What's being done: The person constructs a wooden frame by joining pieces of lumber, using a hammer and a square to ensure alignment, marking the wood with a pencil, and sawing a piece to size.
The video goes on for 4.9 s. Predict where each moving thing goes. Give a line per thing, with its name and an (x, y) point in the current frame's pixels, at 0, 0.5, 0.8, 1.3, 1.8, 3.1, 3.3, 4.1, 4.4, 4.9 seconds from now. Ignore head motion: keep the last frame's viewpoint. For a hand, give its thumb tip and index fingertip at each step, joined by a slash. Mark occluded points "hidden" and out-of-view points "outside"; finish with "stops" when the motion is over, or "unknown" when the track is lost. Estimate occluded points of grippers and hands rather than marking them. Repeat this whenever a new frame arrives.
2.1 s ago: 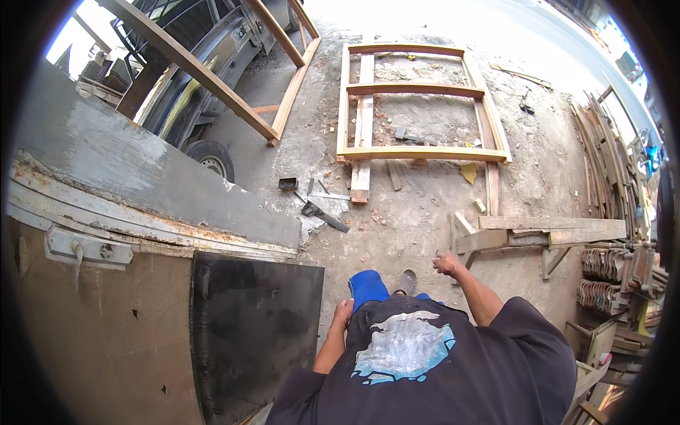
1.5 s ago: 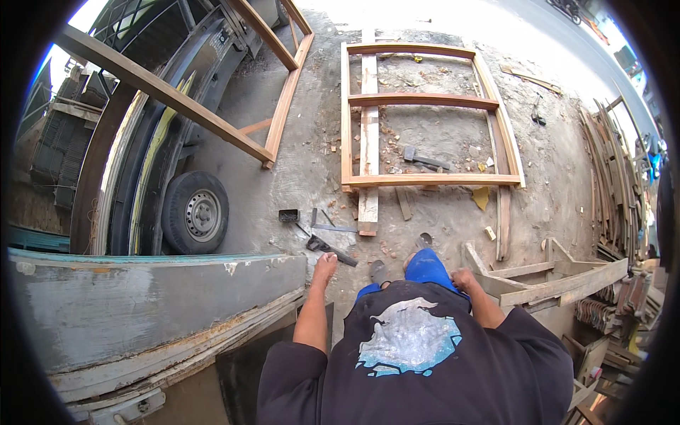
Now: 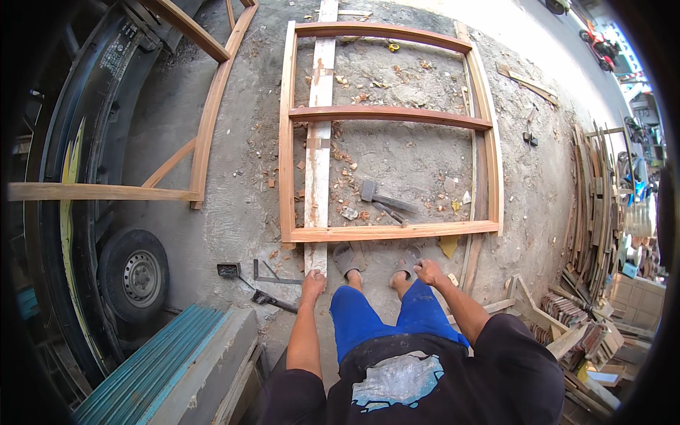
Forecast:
dark hatchet-style hammer: (380, 198) (380, 198) (380, 198) (379, 198) (376, 193) (348, 209) (359, 221) (351, 214) (337, 197) (356, 204)
chisel with a pale worn butt: (391, 214) (391, 214) (391, 214) (380, 211) (390, 207) (350, 218) (351, 216) (274, 244) stops
left hand: (321, 272)/(317, 269) (307, 245)/(286, 241) (290, 237)/(275, 236) (281, 244)/(269, 244) (345, 238)/(337, 226) (364, 234)/(364, 218) (347, 221)/(346, 209) (277, 231)/(276, 232) (276, 235)/(267, 236) (274, 229)/(271, 234)
right hand: (415, 267)/(417, 267) (398, 223)/(404, 212) (386, 216)/(393, 196) (385, 212)/(392, 200) (379, 199)/(383, 194) (348, 204)/(347, 208) (349, 210)/(344, 204) (347, 216)/(349, 216) (342, 214)/(334, 202) (344, 214)/(341, 205)

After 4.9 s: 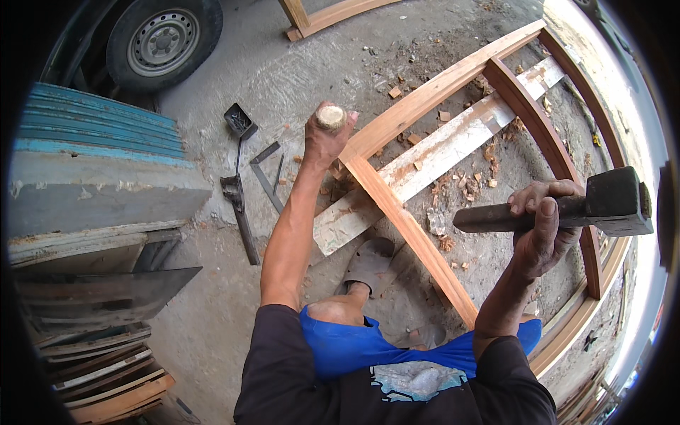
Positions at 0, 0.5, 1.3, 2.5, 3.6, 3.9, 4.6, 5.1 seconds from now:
dark hatchet-style hammer: (579, 210) (390, 117) (534, 55) (431, 198) (455, 251) stops
chisel with a pale worn butt: (330, 120) (346, 123) (361, 121) (416, 210) (427, 274) stops
dark hand saw: (239, 216) (239, 216) (239, 216) (239, 216) (231, 200) (243, 201) (244, 213) (244, 213)
left hand: (355, 117)/(341, 119) (371, 125)/(360, 121) (380, 128)/(372, 124) (437, 268)/(462, 257) (252, 190)/(232, 189) (254, 202)/(243, 198) (277, 187)/(258, 187) (263, 184)/(249, 189)
right hand: (548, 201)/(556, 182) (409, 145)/(416, 137) (485, 35)/(480, 52) (437, 207)/(423, 203) (441, 248)/(447, 248) stops

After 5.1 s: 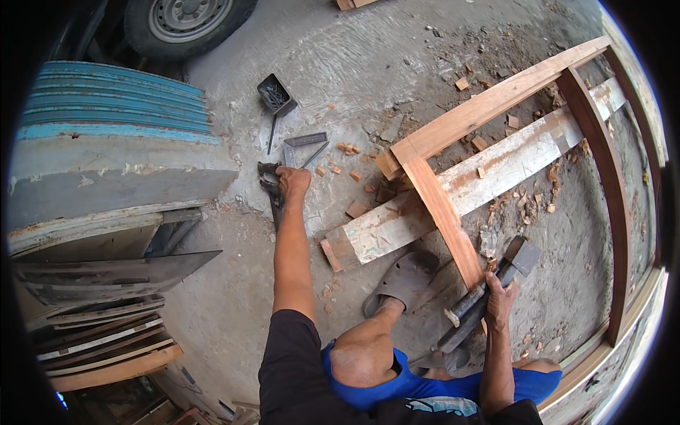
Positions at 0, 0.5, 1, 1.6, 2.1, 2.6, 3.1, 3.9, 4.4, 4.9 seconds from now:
dark hatchet-style hammer: (504, 278) (504, 277) (503, 278) (494, 273) (491, 272) (494, 286) (538, 420) (529, 399) hidden (652, 239)
chisel with a pale worn butt: (469, 302) (470, 302) (467, 301) (461, 291) (458, 289) (461, 306) outside (609, 364) hidden (639, 267)
dark hand saw: (273, 199) (269, 182) (291, 186) (282, 179) (304, 142) (267, 172) (221, 172) hidden hidden hidden
metal try square: (290, 163) (278, 170) (310, 161) (311, 165) (342, 147) (313, 182) (206, 208) hidden hidden hidden
dark pencil: (314, 155) (314, 155) (322, 159) (324, 138) (326, 118) hidden hidden hidden hidden hidden
left hand: (300, 169)/(282, 173) (288, 182)/(274, 184) (313, 172)/(304, 169) (300, 177)/(288, 169) (315, 154)/(300, 139) (276, 192)/(257, 173) (234, 222)/(216, 204) unknown
right hand: (491, 274)/(495, 273) (490, 274)/(493, 273) (492, 273)/(493, 274) (480, 273)/(481, 279) (479, 273)/(482, 273) (481, 288)/(480, 291) outside/(528, 417) (506, 415)/(506, 406) unknown

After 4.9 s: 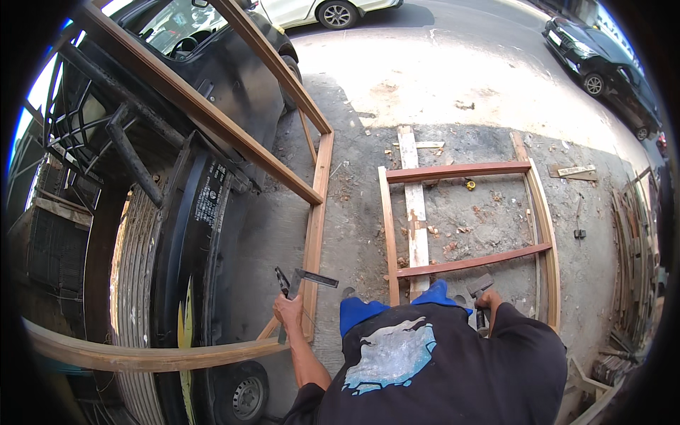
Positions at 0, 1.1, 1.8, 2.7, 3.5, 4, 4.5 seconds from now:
dark hatchet-style hammer: (481, 292) (419, 224) (377, 221) (339, 178) (339, 184) (339, 212) (344, 207)
chisel with a pale worn butt: (480, 317) (404, 249) (363, 209) (334, 161) (336, 164) (334, 173) hidden
dark hand saw: (285, 293) (338, 100) (425, 95) (409, 122) (412, 144) (395, 196) (396, 207)
metal try square: (294, 288) (341, 112) (418, 102) (401, 120) (405, 139) (391, 188) (394, 202)
dark pencil: (282, 275) hidden hidden (407, 129) (408, 150) (378, 195) (381, 208)
left hand: (299, 296)/(289, 299) (338, 114)/(335, 108) (413, 99)/(417, 96) (404, 119)/(406, 118) (411, 139)/(412, 142) (392, 191)/(388, 198) (395, 204)/(392, 211)
right hand: (476, 306)/(483, 303) (406, 232)/(412, 240) (372, 203)/(369, 220) (340, 168)/(337, 177) (341, 174)/(334, 180) (344, 202)/(339, 210) (380, 205)/(382, 211)

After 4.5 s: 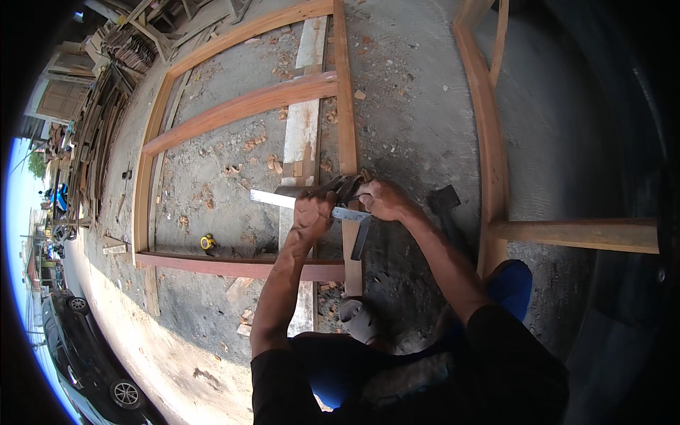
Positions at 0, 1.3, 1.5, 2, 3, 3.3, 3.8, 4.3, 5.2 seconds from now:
dark hand saw: (324, 189) (308, 207) stops
metal try square: (331, 211) (339, 262) (342, 284) (329, 292) (318, 290) stops
dark pencil: (359, 194) (378, 285) (364, 262) (355, 271) (351, 271) (350, 269) (345, 267) (355, 274) (353, 280)
left hand: (329, 208)/(336, 189) (354, 290)/(345, 293) (370, 299)/(358, 299) (379, 296)/(354, 284) (373, 292)/(355, 279) stops
right hand: (360, 199)/(359, 190) (383, 259)/(385, 262) (381, 274)/(379, 273) (367, 286)/(370, 286) (366, 282)/(365, 285) (373, 259)/(374, 261) (364, 271)/(368, 266) (357, 271)/(357, 267) (356, 276)/(351, 274)

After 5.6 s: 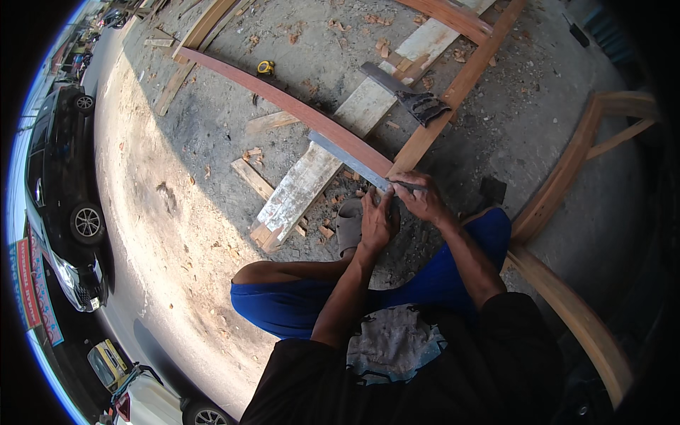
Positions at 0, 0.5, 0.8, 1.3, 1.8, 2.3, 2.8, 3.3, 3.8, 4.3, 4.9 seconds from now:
dark hand saw: (407, 96) (407, 96) (407, 96) (407, 96) (407, 96) (407, 96) (407, 96) (407, 96) (347, 106) (344, 99) (336, 136)
metal try square: (356, 166) (359, 164) (356, 169) (359, 165) (403, 152) (491, 165) (494, 154) stops
dark pencil: (408, 185) (410, 180) (418, 177) (415, 185) (429, 198) (468, 174) (509, 204) stops
wooden frame with three crossbars: (420, 4) (420, 4) (420, 4) (420, 4) (420, 4) (420, 4) outside outside outside outside outside
left hand: (392, 208)/(391, 186) (394, 207)/(392, 185) (389, 209)/(384, 189) (394, 203)/(391, 186) (380, 187)/(367, 174) (379, 181)/(384, 188) (388, 184)/(397, 186) (322, 186)/(312, 193) (322, 180)/(321, 186) (323, 180)/(322, 183) (327, 172)/(324, 175)
right hand: (398, 186)/(396, 180) (402, 184)/(402, 182) (405, 182)/(404, 182) (403, 188)/(405, 183) (448, 171)/(445, 172) (492, 181)/(505, 188) (433, 143)/(414, 142) (377, 147)/(376, 148) (341, 141)/(352, 137) (328, 135)/(327, 123) (374, 167)/(377, 134)

